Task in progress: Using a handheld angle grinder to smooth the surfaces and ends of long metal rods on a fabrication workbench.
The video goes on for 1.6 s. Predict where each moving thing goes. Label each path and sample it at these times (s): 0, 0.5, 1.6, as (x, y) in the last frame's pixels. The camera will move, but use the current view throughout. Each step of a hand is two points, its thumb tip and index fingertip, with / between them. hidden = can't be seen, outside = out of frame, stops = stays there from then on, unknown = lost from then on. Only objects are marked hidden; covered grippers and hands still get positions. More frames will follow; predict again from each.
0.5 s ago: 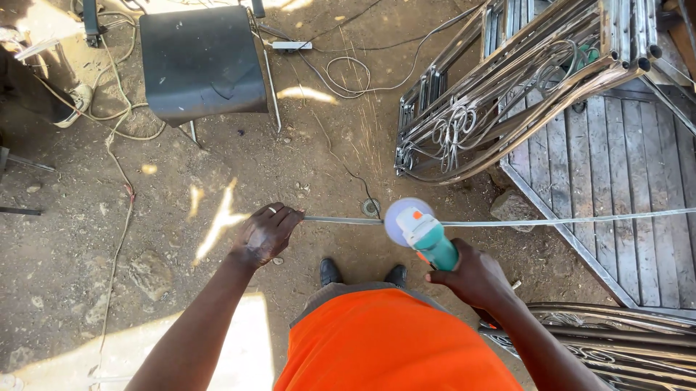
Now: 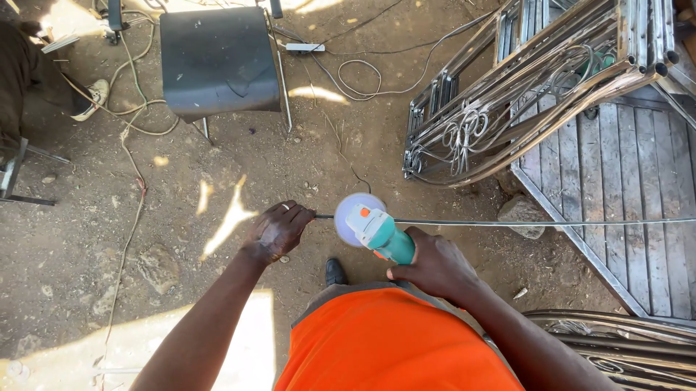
teal and silver angle grinder: (378, 231) (491, 249) (687, 309)
long thin metal rod: (500, 224) (510, 225) (596, 213)
left hand: (310, 216)/(310, 219) (291, 228)/(293, 226) (431, 189)/(419, 190)
right hand: (385, 273)/(403, 240) (483, 282)/(510, 268) (655, 320)/(664, 331)

